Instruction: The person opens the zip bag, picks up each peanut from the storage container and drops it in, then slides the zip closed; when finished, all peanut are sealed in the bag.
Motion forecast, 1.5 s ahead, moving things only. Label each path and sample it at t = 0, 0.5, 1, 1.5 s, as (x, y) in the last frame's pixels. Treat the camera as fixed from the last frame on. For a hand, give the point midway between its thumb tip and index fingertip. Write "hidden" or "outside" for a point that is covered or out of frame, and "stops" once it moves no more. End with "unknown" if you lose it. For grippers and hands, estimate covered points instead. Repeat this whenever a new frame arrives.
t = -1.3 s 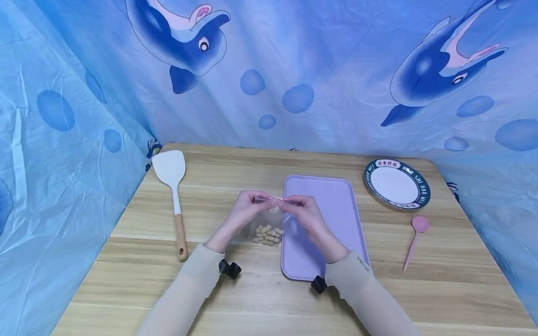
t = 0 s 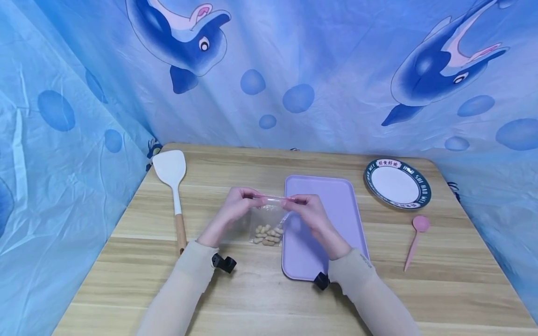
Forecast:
clear zip bag of peanuts: (268, 222) (267, 221) (278, 205) (271, 198)
left hand: (261, 202) (252, 199) (227, 184) (239, 191)
right hand: (278, 204) (282, 203) (295, 196) (287, 185)

